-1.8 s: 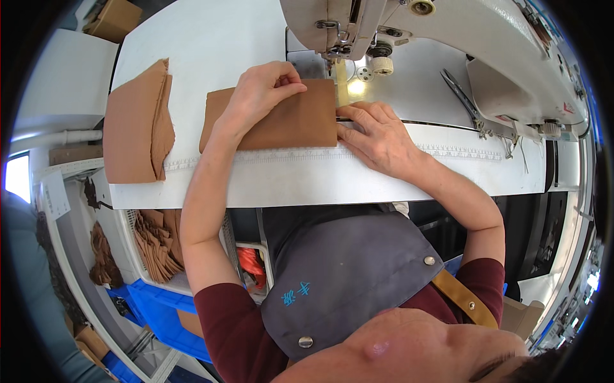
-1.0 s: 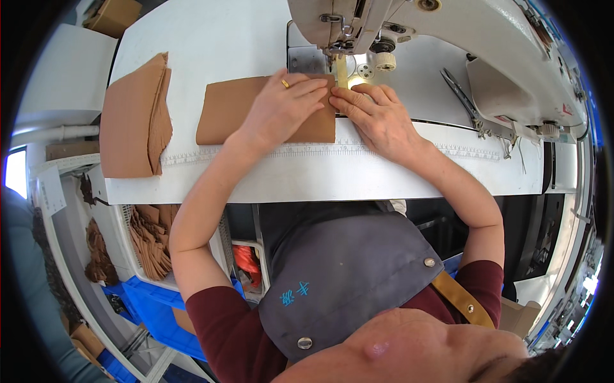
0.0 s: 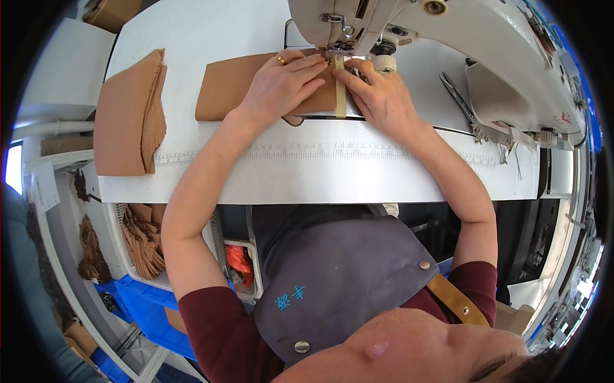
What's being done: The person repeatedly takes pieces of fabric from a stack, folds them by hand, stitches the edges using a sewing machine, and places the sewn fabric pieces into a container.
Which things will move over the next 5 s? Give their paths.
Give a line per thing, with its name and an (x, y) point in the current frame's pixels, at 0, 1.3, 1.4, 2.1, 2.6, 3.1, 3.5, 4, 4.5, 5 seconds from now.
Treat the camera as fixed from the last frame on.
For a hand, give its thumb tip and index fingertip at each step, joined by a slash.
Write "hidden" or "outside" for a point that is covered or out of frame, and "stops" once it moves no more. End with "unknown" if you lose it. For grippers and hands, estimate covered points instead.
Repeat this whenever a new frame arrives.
brown fabric piece: (268, 86) (265, 46) (264, 46) (300, 169) (273, 136) (272, 138) (273, 137) (273, 135) (273, 133) (273, 110)
left hand: (318, 81)/(324, 63) (296, 39)/(300, 29) (291, 42)/(294, 32) (291, 187)/(285, 165) (274, 127)/(262, 107) (312, 124)/(314, 109) (314, 106)/(309, 95) (312, 98)/(306, 95) (311, 100)/(316, 94) (319, 96)/(322, 77)
right hand: (353, 92)/(337, 73) (355, 80)/(345, 66) (355, 80)/(346, 67) (375, 93)/(366, 80) (388, 120)/(380, 107) (383, 132)/(374, 117) (349, 194)/(337, 176) (350, 193)/(339, 171) (358, 172)/(343, 149) (353, 94)/(334, 74)

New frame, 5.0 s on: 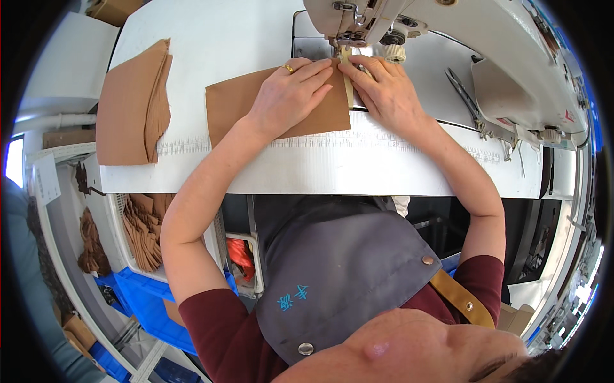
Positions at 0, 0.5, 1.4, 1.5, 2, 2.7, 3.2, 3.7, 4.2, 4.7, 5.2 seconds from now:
brown fabric piece: (279, 101) (279, 91) (277, 64) (278, 57) (279, 43) (256, 25) (155, 244) (136, 238) hidden hidden hidden
brown fabric piece: (127, 105) (127, 105) (127, 105) (127, 105) (127, 105) (127, 105) (127, 105) (127, 105) (131, 105) (285, 132) (289, 116)
left hand: (326, 87)/(329, 68) (326, 78)/(334, 59) (322, 52)/(324, 44) (321, 46)/(324, 40) (316, 35)/(318, 30) (270, 6)/outside (136, 228)/(135, 224) (144, 180)/(140, 177) (116, 110)/(123, 107) (315, 193)/(317, 159) (291, 98)/(281, 84)
right hand: (359, 87)/(341, 66) (358, 80)/(344, 61) (363, 91)/(344, 79) (362, 85)/(344, 72) (363, 78)/(346, 60) (376, 74)/(370, 63) (381, 65)/(372, 53) (386, 63)/(379, 52) (386, 67)/(380, 56) (347, 152)/(335, 137) (364, 133)/(355, 123)

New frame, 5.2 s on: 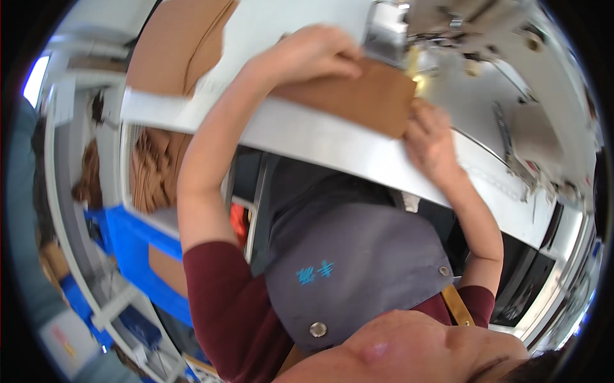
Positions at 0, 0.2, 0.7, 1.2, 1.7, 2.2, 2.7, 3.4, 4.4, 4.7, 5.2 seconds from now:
brown fabric piece: (345, 92) (349, 88) (341, 84) (344, 82) (345, 83) (344, 83) (337, 79) stops
left hand: (354, 76)/(347, 60) (359, 69)/(355, 53) (365, 70)/(350, 59) (369, 62)/(351, 55) (362, 66)/(344, 59) (364, 64)/(345, 57) (382, 68)/(375, 57) (384, 74)/(373, 60) unknown
right hand: (408, 132)/(403, 120) (411, 120)/(406, 101) (412, 122)/(406, 108) (412, 126)/(402, 108) (410, 127)/(401, 109) (412, 123)/(405, 100) (411, 122)/(401, 95) (409, 122)/(402, 95) (414, 119)/(407, 92) stops

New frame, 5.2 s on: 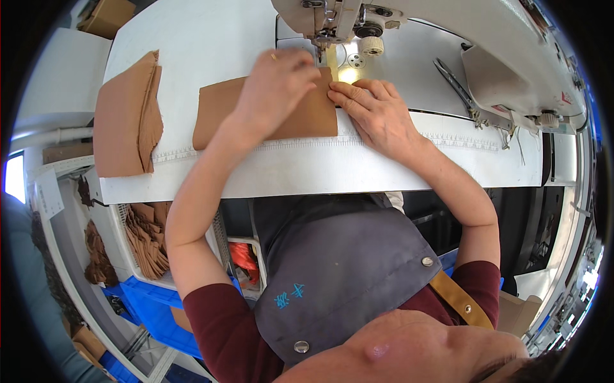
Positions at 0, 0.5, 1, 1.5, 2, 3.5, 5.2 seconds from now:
brown fabric piece: (268, 107) (261, 85) (262, 82) (263, 80) (260, 54) (273, 157) (264, 127)
left hand: (318, 85)/(309, 76) (310, 74)/(316, 57) (312, 70)/(315, 53) (311, 73)/(315, 53) (306, 44)/(306, 37) (257, 149)/(257, 119) (309, 100)/(304, 96)
right hand: (355, 112)/(334, 91) (336, 87)/(329, 69) (341, 79)/(329, 63) (347, 105)/(325, 93) (350, 78)/(331, 67) (356, 61)/(349, 50) (336, 192)/(317, 178)

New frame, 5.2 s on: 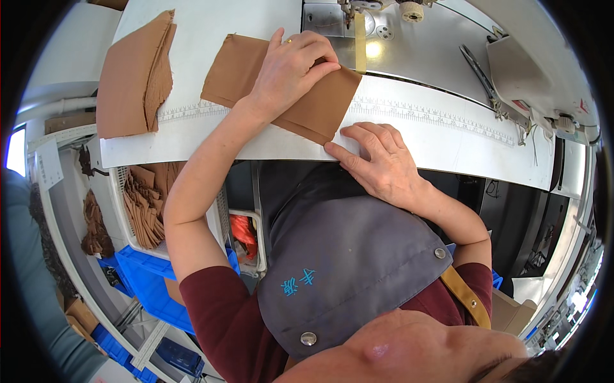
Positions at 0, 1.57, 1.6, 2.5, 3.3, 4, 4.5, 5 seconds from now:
brown fabric piece: (282, 88) (284, 56) (285, 54) (287, 16) (286, 12) (266, 17) (266, 18) (219, 19)
left hand: (332, 66)/(326, 61) (337, 41)/(343, 26) (337, 41)/(343, 25) (332, 5)/outside (335, 2)/outside (320, 7)/outside (315, 8)/outside (278, 11)/outside
right hand: (352, 163)/(335, 146) (370, 49)/(358, 30) (371, 50)/(360, 30) (375, 50)/(357, 34) (374, 45)/(358, 27) (358, 42)/(351, 32) (356, 42)/(350, 35) (360, 42)/(358, 36)

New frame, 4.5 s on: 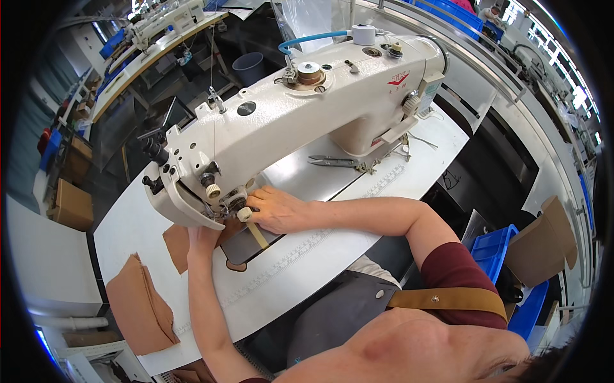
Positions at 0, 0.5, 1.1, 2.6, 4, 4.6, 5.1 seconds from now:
brown fabric piece: (197, 239) (171, 249) outside hidden hidden hidden hidden
brown fabric piece: (134, 308) (134, 308) (134, 308) (198, 302) (231, 274) stops
left hand: (219, 208)/(215, 196) (200, 224)/(186, 212) outside (237, 298)/(220, 282) (234, 245)/(228, 247) stops
right hand: (255, 220)/(248, 217) (257, 217)/(253, 214) (263, 195)/(251, 193) (271, 215)/(261, 211) (286, 259)/(271, 251) (282, 243)/(267, 238) (283, 240)/(261, 237)

